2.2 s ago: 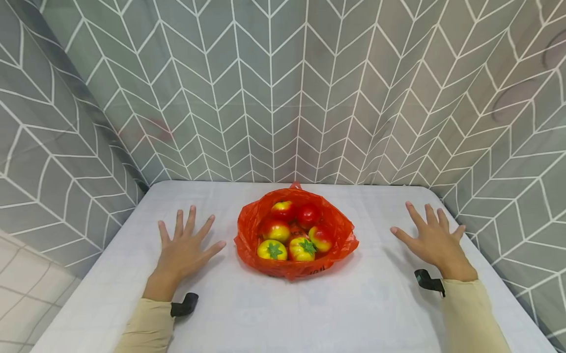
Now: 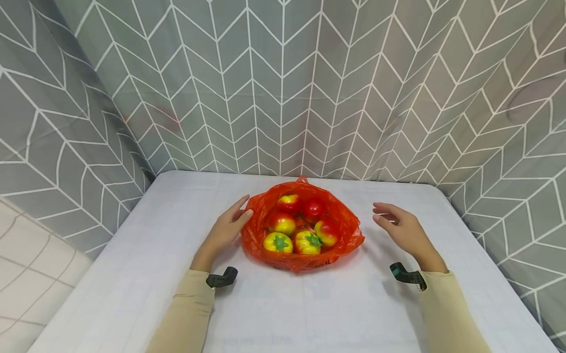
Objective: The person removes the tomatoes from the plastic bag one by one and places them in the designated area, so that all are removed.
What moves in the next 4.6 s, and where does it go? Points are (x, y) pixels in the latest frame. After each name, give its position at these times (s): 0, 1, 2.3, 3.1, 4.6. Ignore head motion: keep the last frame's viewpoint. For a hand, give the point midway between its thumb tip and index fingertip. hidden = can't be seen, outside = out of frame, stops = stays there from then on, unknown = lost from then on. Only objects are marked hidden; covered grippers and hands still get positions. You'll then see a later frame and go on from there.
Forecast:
red and yellow tomato: (327, 232) (327, 232) (329, 233) (332, 228) (336, 209)
left hand: (249, 206) (258, 222) (263, 229) (260, 226) (259, 226)
right hand: (374, 211) (337, 210) (324, 227) (327, 223) (334, 206)

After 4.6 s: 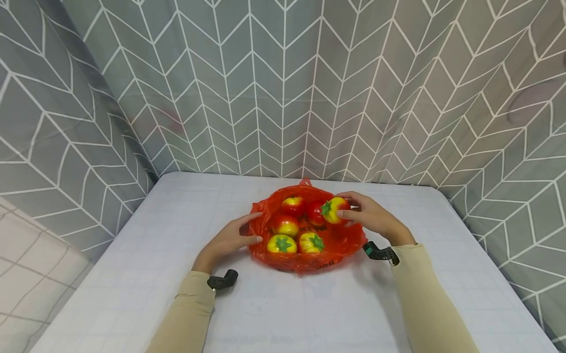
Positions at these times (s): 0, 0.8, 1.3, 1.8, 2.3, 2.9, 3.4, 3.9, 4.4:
red and yellow tomato: (336, 210) (348, 202) (357, 201) (371, 194) (376, 196) (384, 197) (381, 200) (375, 202) (372, 205)
right hand: (335, 207) (351, 198) (362, 198) (375, 190) (380, 193) (390, 195) (387, 197) (380, 199) (378, 202)

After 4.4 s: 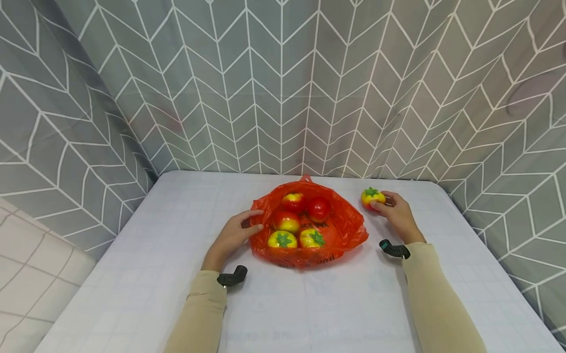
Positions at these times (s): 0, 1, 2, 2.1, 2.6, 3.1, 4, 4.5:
right hand: (378, 197) (379, 200) (392, 191) (392, 189) (376, 189) (361, 190) (326, 209) (320, 222)

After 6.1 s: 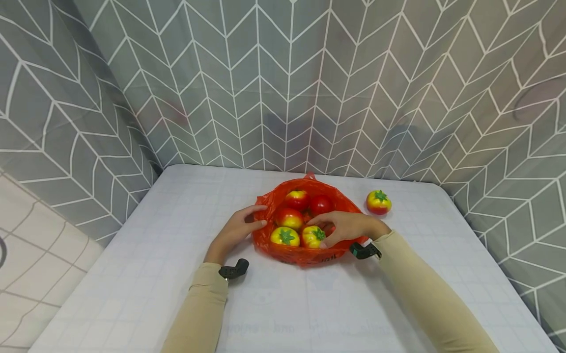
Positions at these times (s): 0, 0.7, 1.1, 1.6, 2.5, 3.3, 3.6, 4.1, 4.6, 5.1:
ribbed yellow and red tomato: (314, 236) (314, 237) (314, 237) (314, 236) (322, 215) (348, 200) (357, 200) (370, 198) (383, 197) (395, 192)
right hand: (312, 237) (313, 239) (312, 240) (313, 237) (320, 214) (349, 199) (359, 198) (374, 195) (386, 191) (400, 188)

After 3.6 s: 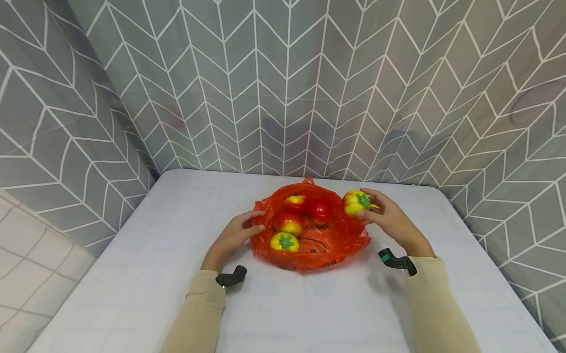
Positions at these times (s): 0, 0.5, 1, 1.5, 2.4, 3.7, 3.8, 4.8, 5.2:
ribbed yellow and red tomato: (356, 204) (369, 202) (383, 200) (394, 196) (408, 202) (407, 206) (407, 207) stops
right hand: (358, 202) (373, 199) (386, 195) (399, 191) (416, 199) (415, 203) (415, 203) (410, 204) (410, 204)

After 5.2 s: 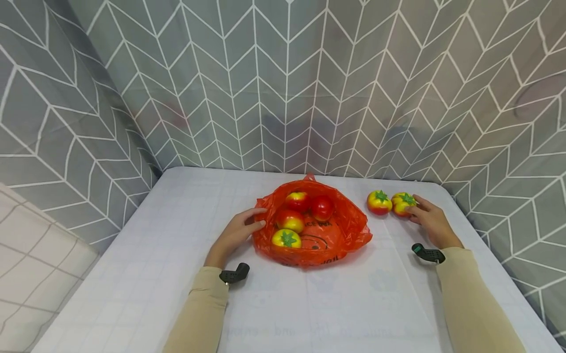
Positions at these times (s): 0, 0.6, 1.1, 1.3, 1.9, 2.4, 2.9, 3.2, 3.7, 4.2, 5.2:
right hand: (412, 200) (412, 202) (411, 201) (412, 201) (412, 202) (412, 201) (418, 202) (423, 201) (413, 194) (384, 188) (337, 190)

